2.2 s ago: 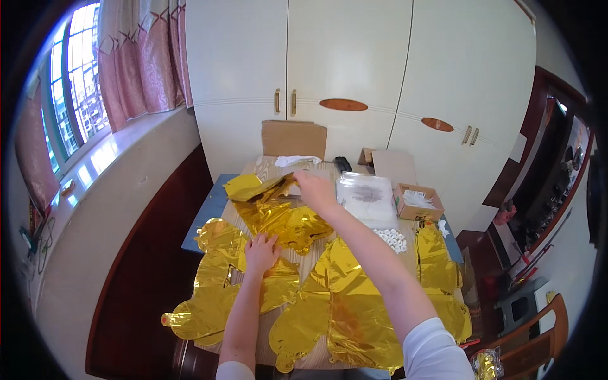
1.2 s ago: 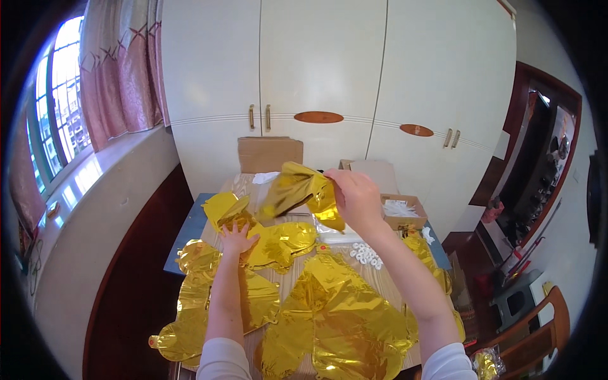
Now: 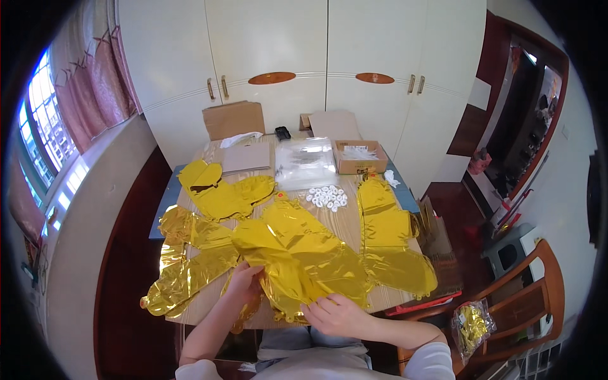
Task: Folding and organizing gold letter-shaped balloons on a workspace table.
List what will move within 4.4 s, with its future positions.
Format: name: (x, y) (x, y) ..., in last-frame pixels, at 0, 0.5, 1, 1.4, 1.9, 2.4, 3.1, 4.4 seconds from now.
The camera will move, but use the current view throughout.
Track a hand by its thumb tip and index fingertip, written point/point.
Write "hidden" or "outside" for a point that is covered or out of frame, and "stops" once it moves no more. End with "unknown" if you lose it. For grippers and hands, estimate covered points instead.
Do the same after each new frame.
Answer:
gold foil letter balloon: (295, 261) (303, 251) (304, 266) (304, 269) (304, 268) (310, 267) stops
left hand: (264, 265)/(265, 255) (276, 251)/(276, 235) (274, 254)/(262, 233) (279, 263)/(271, 243) (302, 277)/(299, 250) stops
right hand: (318, 316)/(307, 305) (316, 319)/(307, 304) (323, 272)/(319, 255) (326, 269)/(322, 254) (328, 269)/(322, 254) unknown

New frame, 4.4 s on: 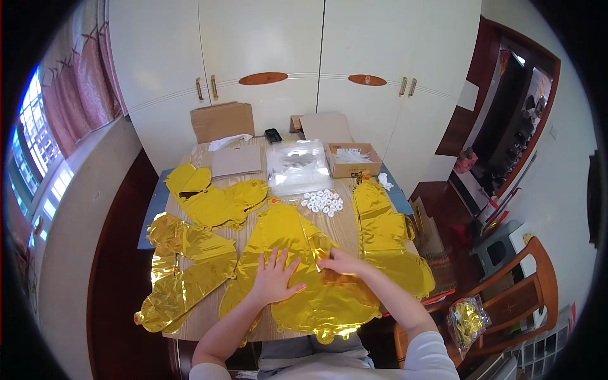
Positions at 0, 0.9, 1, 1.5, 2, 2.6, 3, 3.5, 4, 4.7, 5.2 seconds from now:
gold foil letter balloon: (312, 274) (304, 276) (304, 273) (315, 279) (315, 279) (315, 279) (315, 279) (315, 279) (322, 277) (310, 289) (308, 291)
left hand: (304, 286)/(297, 258) (302, 287)/(297, 256) (301, 287)/(298, 259) (302, 287)/(296, 259) (303, 286)/(296, 259) (307, 273)/(311, 256) (305, 278)/(309, 254) (309, 282)/(309, 254) unknown
right hand: (317, 262)/(319, 259) (305, 289)/(307, 262) (308, 280)/(307, 259) (312, 262)/(306, 244) (315, 273)/(306, 241) (315, 276)/(303, 239) (308, 269)/(307, 241) (340, 312)/(336, 292) (366, 321)/(363, 327) (304, 335)/(303, 331) (301, 343)/(298, 337)

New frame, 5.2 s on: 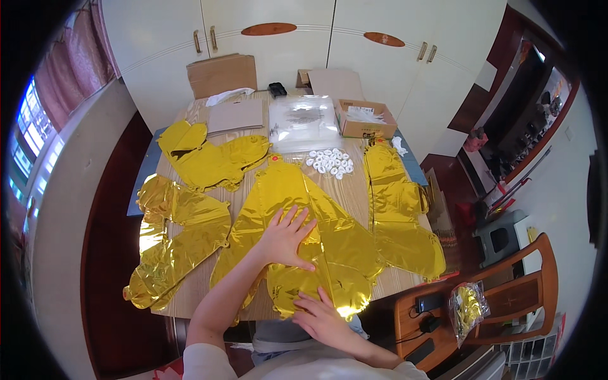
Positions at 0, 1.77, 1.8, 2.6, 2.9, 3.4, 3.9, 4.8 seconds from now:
gold foil letter balloon: (312, 270) (318, 266) (319, 266) (302, 275) stops
right hand: (299, 324)/(296, 317) (345, 318)/(347, 300) (350, 317)/(354, 307) (321, 323)/(319, 315) (320, 324)/(318, 314) (327, 297)/(324, 274) (328, 298)/(320, 254) (324, 300)/(316, 263)

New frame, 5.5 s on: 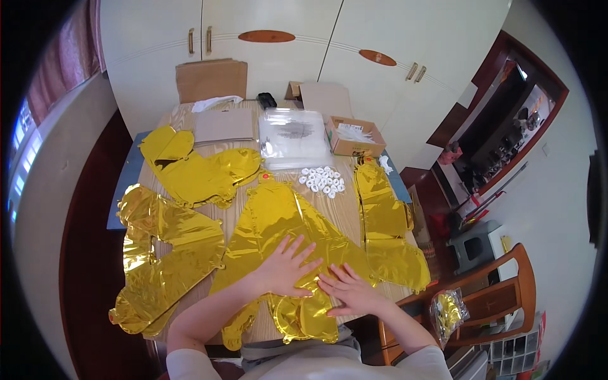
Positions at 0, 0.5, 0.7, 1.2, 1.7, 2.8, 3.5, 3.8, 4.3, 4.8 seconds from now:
gold foil letter balloon: (302, 304) (299, 306) (299, 304) (302, 301) (293, 303) (295, 309) (288, 308) (287, 308) (290, 308) (291, 313)
gold foil V-shaped balloon: (280, 236) (280, 236) (280, 236) (280, 236) (284, 230) (276, 231) (274, 250) (274, 250) (280, 248) (277, 238)
left hand: (310, 293)/(320, 258) (308, 295)/(319, 259) (309, 295)/(319, 259) (304, 293)/(314, 257) (297, 290)/(309, 255) (302, 237)/(295, 233) (281, 240)/(274, 238) (279, 240)/(272, 239) (291, 241)/(294, 222) (313, 288)/(318, 260)
right hand: (329, 313)/(320, 281) (336, 329)/(327, 319) (338, 339)/(331, 329) (323, 295)/(324, 261) (330, 284)/(336, 259) (295, 278)/(300, 263) (327, 277)/(312, 267) (329, 282)/(316, 276) stops

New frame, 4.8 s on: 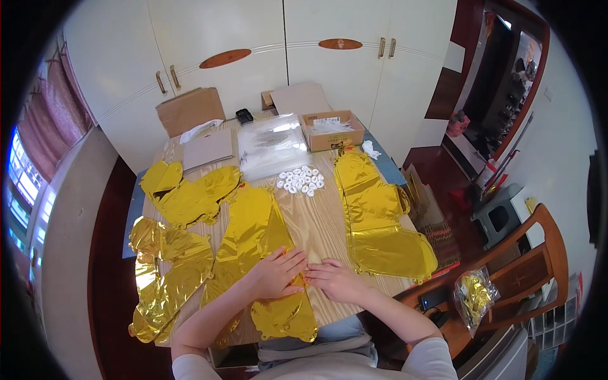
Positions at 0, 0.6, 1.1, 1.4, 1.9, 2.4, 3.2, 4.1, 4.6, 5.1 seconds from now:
gold foil letter balloon: (283, 315) (282, 313) (282, 312) (284, 312) (283, 314) (281, 313) (294, 306) (301, 312) (304, 318) hidden
gold foil V-shaped balloon: (260, 245) (263, 259) (264, 254) (267, 255) (266, 255) (259, 257) (269, 250) (263, 258) (259, 264) (269, 263)
left hand: (302, 289)/(304, 261) (295, 249)/(287, 223) (290, 245)/(277, 199) (293, 249)/(278, 199) (295, 243)/(275, 197) (237, 284)/(223, 252) (258, 278)/(248, 243) (242, 299)/(222, 275) (234, 345)/(240, 346) (281, 326)/(274, 319)
right hand: (320, 285)/(308, 280) (320, 285)/(307, 280) (321, 283)/(306, 276) (318, 276)/(298, 269) (325, 288)/(307, 283) (294, 246)/(288, 228) (283, 234)/(287, 212) (283, 254)/(277, 227) (278, 302)/(257, 271) (268, 270)/(262, 249)

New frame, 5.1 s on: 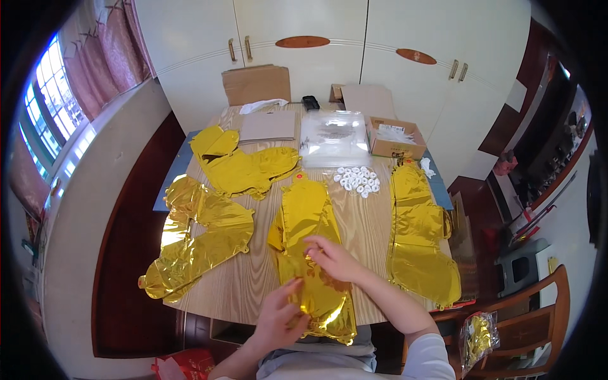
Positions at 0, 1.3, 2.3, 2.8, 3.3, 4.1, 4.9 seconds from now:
left hand: (305, 317)/(300, 308) (293, 249)/(292, 225) (285, 253)/(290, 229) (284, 253)/(291, 229) (300, 277)/(300, 246) (309, 272)/(311, 237) (298, 248)/(286, 210)
right hand: (307, 259)/(306, 237) (328, 273)/(325, 259) (309, 300)/(304, 286) (302, 312)/(306, 312) (329, 297)/(318, 277) (324, 303)/(317, 277) (322, 306)/(320, 274)

